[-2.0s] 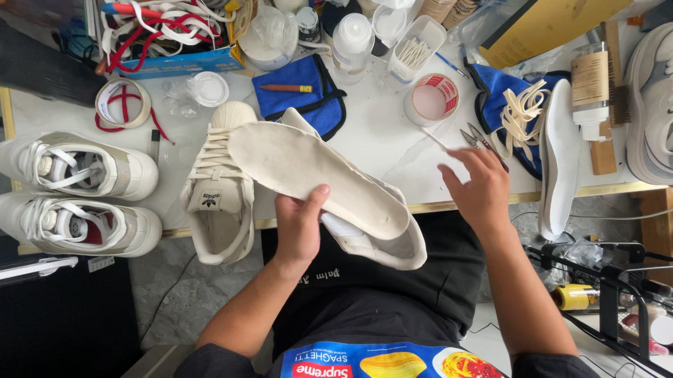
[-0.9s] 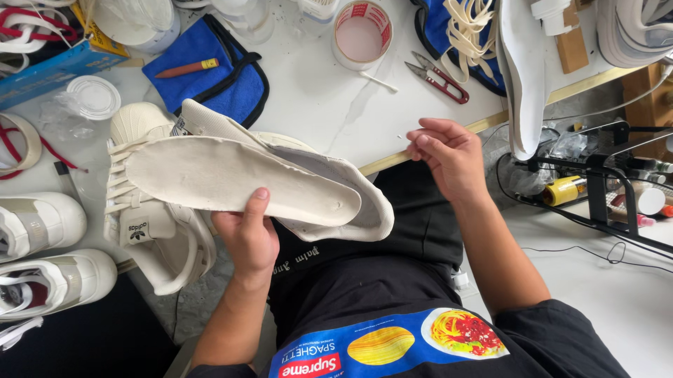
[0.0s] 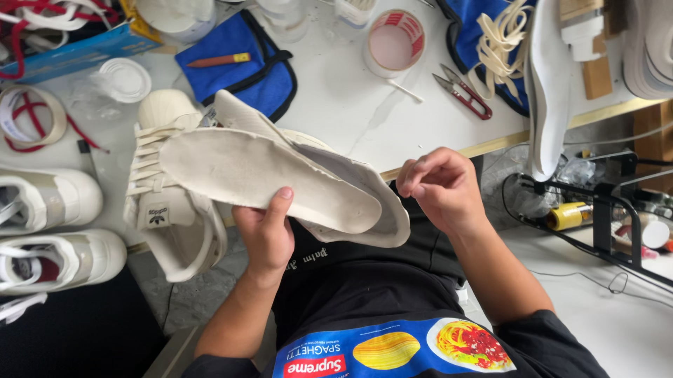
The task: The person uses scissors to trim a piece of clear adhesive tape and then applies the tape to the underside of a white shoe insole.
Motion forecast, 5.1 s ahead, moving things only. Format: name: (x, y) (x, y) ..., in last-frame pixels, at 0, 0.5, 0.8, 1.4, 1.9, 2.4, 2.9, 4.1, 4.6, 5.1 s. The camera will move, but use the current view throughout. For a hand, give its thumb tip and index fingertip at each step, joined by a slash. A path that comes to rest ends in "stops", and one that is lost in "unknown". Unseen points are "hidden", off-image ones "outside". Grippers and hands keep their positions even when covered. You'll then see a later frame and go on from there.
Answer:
cream shoe insole: (267, 178) (283, 171) (299, 176) (366, 127) (356, 137) stops
roll of clear tape with red-printed core: (394, 44) (394, 44) (394, 44) (394, 44) (395, 38) (369, 137) (353, 155) (364, 184) (362, 183) (337, 174)
left hand: (286, 193)/(284, 177) (308, 185)/(311, 176) (325, 178)/(324, 162) (310, 189)/(311, 179) (316, 199)/(314, 188) (385, 194)/(363, 162) (372, 209)/(362, 198) (374, 242)/(361, 227) (367, 239)/(359, 223) (335, 226)/(342, 214)
right hand: (417, 190)/(421, 171) (410, 173)/(403, 168) (373, 174)/(368, 140) (403, 138)/(402, 120) (389, 79)/(391, 59) (389, 182)/(384, 173) (373, 202)/(387, 152) (366, 242)/(357, 159) (363, 243)/(365, 169) (347, 230)/(351, 204)

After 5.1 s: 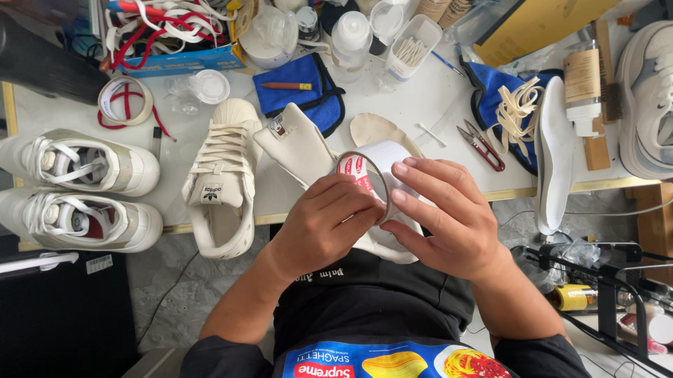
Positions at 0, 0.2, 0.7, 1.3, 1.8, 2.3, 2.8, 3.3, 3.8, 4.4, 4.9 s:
roll of clear tape with red-printed core: (376, 181) (364, 183) (362, 192) (360, 202) (357, 203) (359, 205) (352, 204) (352, 204) (352, 201) (350, 201) (348, 197)
left hand: (368, 221)/(378, 209) (357, 223)/(368, 213) (364, 237)/(352, 231) (377, 241)/(366, 237) (377, 248)/(363, 237) (378, 255)/(362, 237) (372, 247)/(360, 237) (375, 247)/(358, 240) (374, 245)/(361, 233) (371, 244)/(358, 231) (369, 237)/(358, 229)
right hand: (380, 223)/(394, 191) (368, 223)/(377, 202) (372, 242)/(400, 211) (392, 228)/(409, 214) (387, 235)/(408, 206) (396, 230)/(411, 215) (396, 226)/(403, 210) (392, 226)/(409, 204) (393, 224)/(402, 208) (387, 223)/(399, 203) (386, 220)/(398, 198)

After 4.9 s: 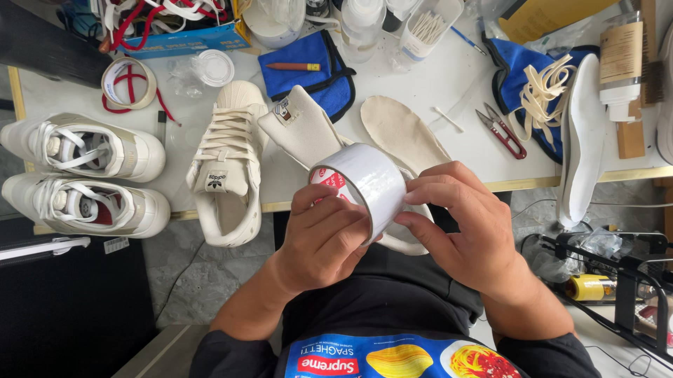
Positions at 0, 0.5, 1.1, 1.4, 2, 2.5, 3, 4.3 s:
roll of clear tape with red-printed core: (359, 191) (357, 192) (358, 190) (354, 190) (354, 188) (355, 184) (353, 182) (348, 182)
left hand: (379, 233)/(369, 224) (377, 233)/(369, 224) (376, 231)/(370, 223) (370, 226)/(368, 220) (372, 226)/(366, 219) (369, 223)/(369, 215) (367, 218)/(370, 210) (360, 216)/(363, 209)
right hand: (398, 216)/(411, 194) (398, 215)/(411, 192) (395, 213)/(410, 192) (394, 210)/(404, 185) (393, 211)/(409, 192) (387, 207)/(419, 192) (392, 202)/(412, 163) (394, 190)/(442, 161)

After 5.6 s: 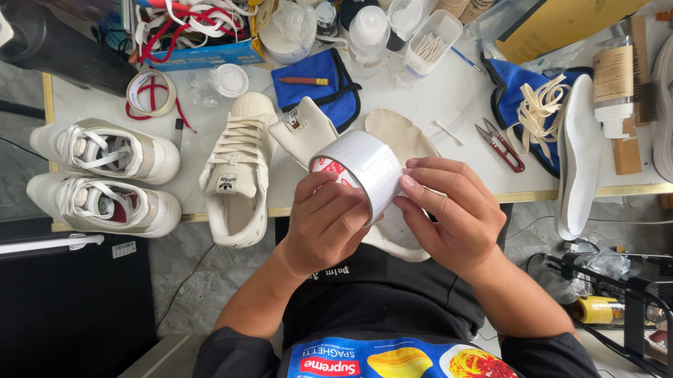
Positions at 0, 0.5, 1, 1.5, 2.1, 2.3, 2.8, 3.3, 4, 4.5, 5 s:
right hand: (397, 193)/(403, 174) (403, 205)/(411, 191) (399, 196)/(406, 182) (406, 203)/(413, 189) (401, 197)/(408, 176) (398, 191)/(407, 178) (414, 192)/(420, 193) (405, 196)/(412, 190) (400, 193)/(415, 152) (399, 193)/(412, 157) (395, 190)/(441, 160)

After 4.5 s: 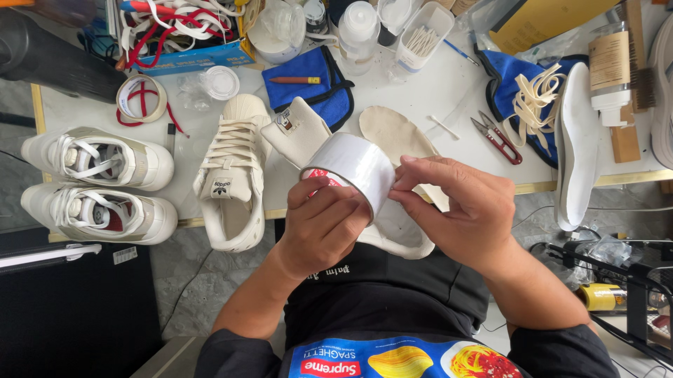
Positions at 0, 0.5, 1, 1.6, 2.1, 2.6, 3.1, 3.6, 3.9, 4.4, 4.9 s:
roll of clear tape with red-printed core: (348, 177) (345, 175) (352, 181) (342, 182) (345, 182) (335, 170) (340, 170) (344, 167) (343, 168) (341, 171) (337, 167)
left hand: (364, 208)/(369, 210) (362, 206)/(365, 208) (372, 220)/(371, 215) (355, 214)/(356, 221) (364, 216)/(363, 217) (366, 208)/(349, 201) (371, 208)/(355, 198) (373, 202)/(354, 197) stops
right hand: (395, 192)/(407, 156) (391, 189)/(435, 158) (398, 183)/(443, 161) (408, 190)/(405, 171) (402, 185)/(404, 182) (412, 183)/(418, 171) (393, 169)/(419, 147) (394, 187)/(421, 158) (398, 185)/(418, 142) (386, 183)/(383, 166) (384, 177)/(382, 173)

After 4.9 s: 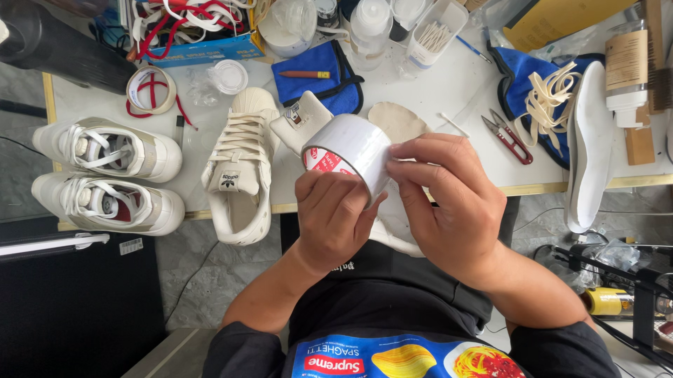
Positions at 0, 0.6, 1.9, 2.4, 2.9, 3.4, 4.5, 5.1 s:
roll of clear tape with red-printed core: (348, 159) (350, 155) (377, 183) (380, 187) (382, 186) (386, 194) (390, 210) (392, 191)
left hand: (383, 192)/(367, 189) (382, 189)/(365, 185) (392, 198)/(383, 144) (400, 205)/(384, 154) (404, 192)/(387, 159) (405, 186)/(396, 153) (413, 224)/(434, 133) (412, 212)/(409, 105)
right hand: (396, 170)/(395, 165) (392, 174)/(398, 169) (400, 158)/(404, 151) (421, 135)/(422, 125) (428, 139)/(432, 131) (431, 118)/(437, 112) (427, 114)/(429, 108) (501, 107)/(511, 100)

